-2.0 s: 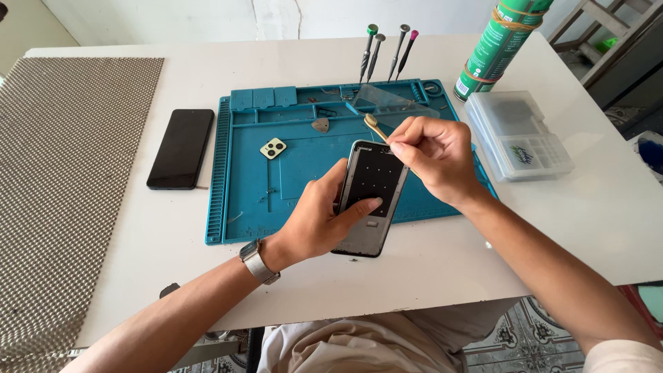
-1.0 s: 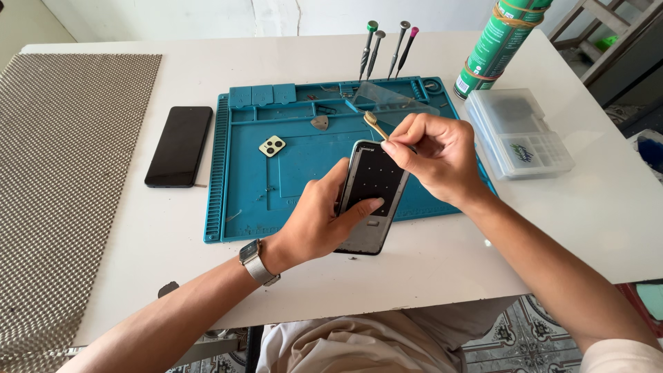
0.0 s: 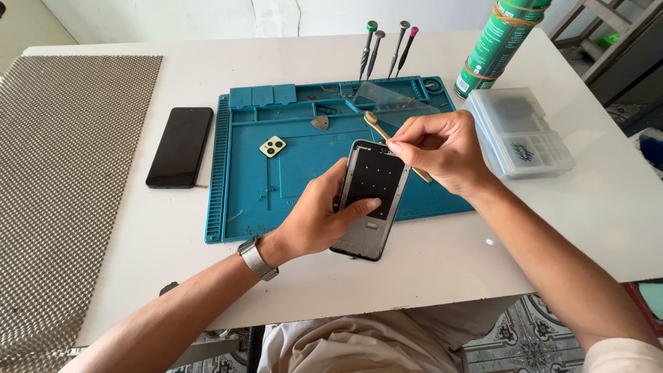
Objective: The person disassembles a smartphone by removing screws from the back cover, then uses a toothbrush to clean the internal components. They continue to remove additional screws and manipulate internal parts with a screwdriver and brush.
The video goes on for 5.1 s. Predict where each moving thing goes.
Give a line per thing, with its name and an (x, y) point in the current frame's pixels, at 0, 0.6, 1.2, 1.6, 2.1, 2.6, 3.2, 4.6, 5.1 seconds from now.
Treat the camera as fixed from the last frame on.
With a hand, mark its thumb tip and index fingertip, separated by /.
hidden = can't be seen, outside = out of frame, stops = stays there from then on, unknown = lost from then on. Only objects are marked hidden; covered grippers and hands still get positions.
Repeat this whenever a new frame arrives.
opened smartphone with exposed battery: (370, 200) (371, 203) (372, 202) (368, 199) (367, 202) (368, 203) (341, 165) (371, 117) (383, 107)
left hand: (378, 204)/(370, 182) (378, 205)/(370, 185) (379, 207)/(368, 190) (376, 200)/(377, 171) (376, 201)/(376, 177) (375, 203)/(375, 177) (345, 163)/(343, 141) (261, 120)/(244, 76) (358, 204)/(382, 162)
right hand: (395, 147)/(395, 149) (392, 148)/(396, 151) (392, 148)/(403, 156) (397, 142)/(391, 146) (395, 148)/(394, 150) (396, 148)/(395, 151) (409, 114)/(392, 156) (408, 114)/(392, 138) (393, 137)/(400, 166)

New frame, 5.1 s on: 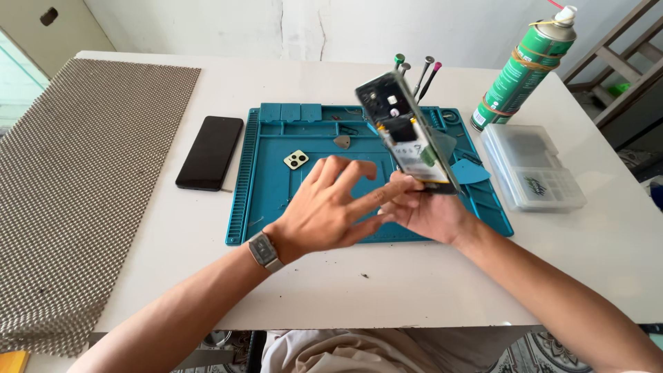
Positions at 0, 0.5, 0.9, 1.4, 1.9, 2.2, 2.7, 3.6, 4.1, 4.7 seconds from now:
opened smartphone with exposed battery: (407, 133) (398, 148) (398, 146) (405, 150) (399, 171) (388, 148) (355, 153) stops
left hand: (378, 220)/(406, 182) (396, 232)/(415, 186) (394, 234)/(413, 185) (390, 227)/(387, 157) (349, 192)/(329, 130) (373, 199)/(360, 146) (359, 178)/(357, 162) (366, 180)/(361, 170) (366, 181)/(359, 171) (372, 188)/(359, 164)
right hand: (414, 160)/(419, 188) (414, 175)/(418, 207) (414, 181)/(406, 201) (422, 174)/(425, 213) (427, 158)/(401, 180) (410, 179)/(415, 201) (425, 181)/(386, 173) (395, 175)/(392, 188) (395, 173)/(389, 185) (387, 184)/(379, 175)

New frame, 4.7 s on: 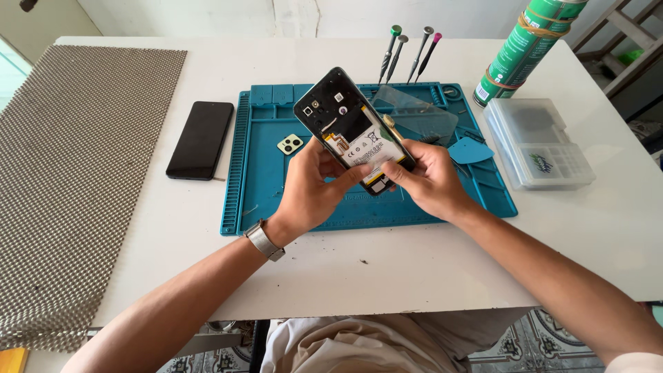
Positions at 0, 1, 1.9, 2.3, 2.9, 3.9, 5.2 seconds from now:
opened smartphone with exposed battery: (354, 132) (357, 134) (358, 152) (356, 173) (355, 178) (356, 180) (356, 159)
left hand: (368, 170)/(354, 145) (349, 149)/(356, 152) (348, 176)/(325, 123) (340, 202)/(336, 141) (334, 219)/(335, 151) (277, 170)/(288, 151) (329, 182)/(326, 146)
right hand: (384, 166)/(376, 156) (385, 159)/(373, 154) (403, 162)/(392, 151) (402, 185)/(386, 171) (395, 212)/(385, 175) (384, 197)/(381, 170) (385, 165)/(377, 149)

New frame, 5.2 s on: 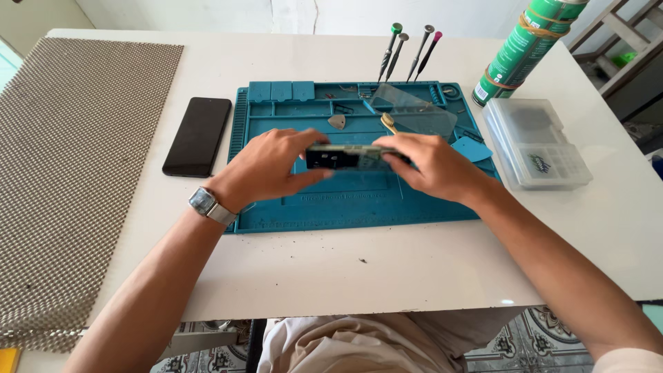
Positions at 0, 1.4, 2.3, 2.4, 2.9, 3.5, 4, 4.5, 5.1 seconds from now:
opened smartphone with exposed battery: (355, 156) (361, 183) stops
pale square camera lens cover: (288, 139) (288, 139) (288, 139) (288, 139) (288, 139) (328, 185) (328, 197) stops
dark gray precision screwdriver: hidden hidden (416, 140) (417, 141) (415, 120) (405, 132) (402, 137) (401, 138) (420, 124)
left hand: (329, 179)/(325, 143) (342, 214)/(332, 149) (341, 217)/(344, 150) (339, 223)/(344, 142) (285, 145)/(269, 124) (325, 184)/(329, 173) (324, 199)/(323, 190) (324, 209)/(331, 187) (324, 201)/(337, 182)
right hand: (385, 163)/(377, 146) (385, 206)/(385, 188) (432, 135)/(426, 122) (416, 150)/(406, 138) (415, 125)/(418, 118) (405, 138)/(406, 134) (401, 142)/(403, 139) (400, 143)/(402, 138) (416, 121)/(420, 109)

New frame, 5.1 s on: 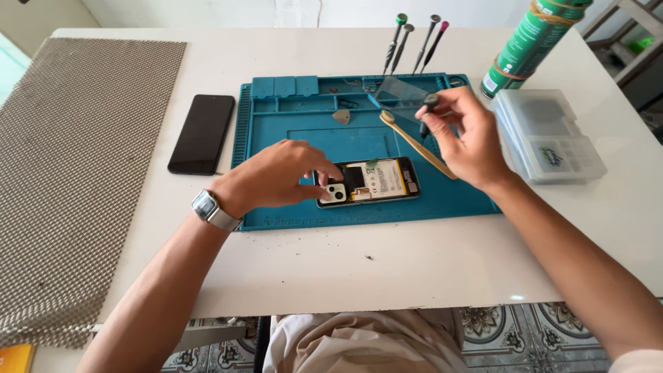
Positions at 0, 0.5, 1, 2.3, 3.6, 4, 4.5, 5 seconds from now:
dark gray precision screwdriver: (427, 118) (375, 174) (372, 176) (366, 172) (366, 162) (375, 143) (312, 118) (241, 163)
left hand: (328, 198)/(341, 178) (324, 205)/(338, 182) (324, 207)/(342, 185) (320, 205)/(331, 185) (316, 188)/(334, 184) (311, 179)/(326, 173) (264, 152)/(274, 147) (251, 161)/(251, 147)
right hand: (423, 115)/(427, 103) (385, 172)/(391, 155) (379, 176)/(381, 163) (368, 181)/(372, 150) (362, 174)/(370, 147) (372, 154)/(385, 121) (311, 131)/(303, 99) (244, 182)/(222, 148)

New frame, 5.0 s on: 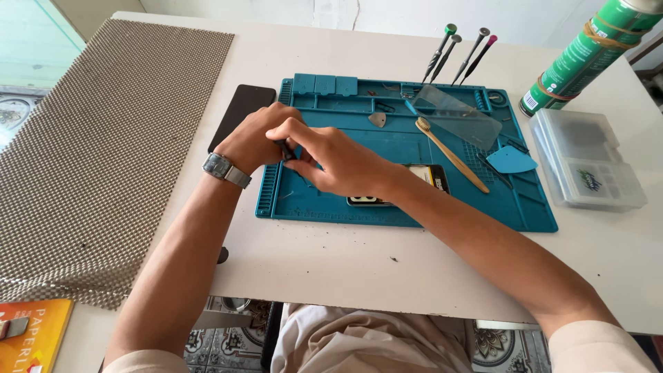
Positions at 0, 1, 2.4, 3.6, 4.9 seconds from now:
dark gray precision screwdriver: (286, 152) (453, 143) (477, 125) (462, 143) (458, 132)
left hand: (288, 152)/(290, 139) (408, 184)/(411, 167) (405, 217)/(409, 154) (402, 210)/(404, 160) (307, 182)/(314, 172)
right hand: (286, 170)/(271, 136) (453, 154)/(491, 118) (471, 128)/(491, 97) (461, 139)/(466, 135) (455, 149)/(459, 108)

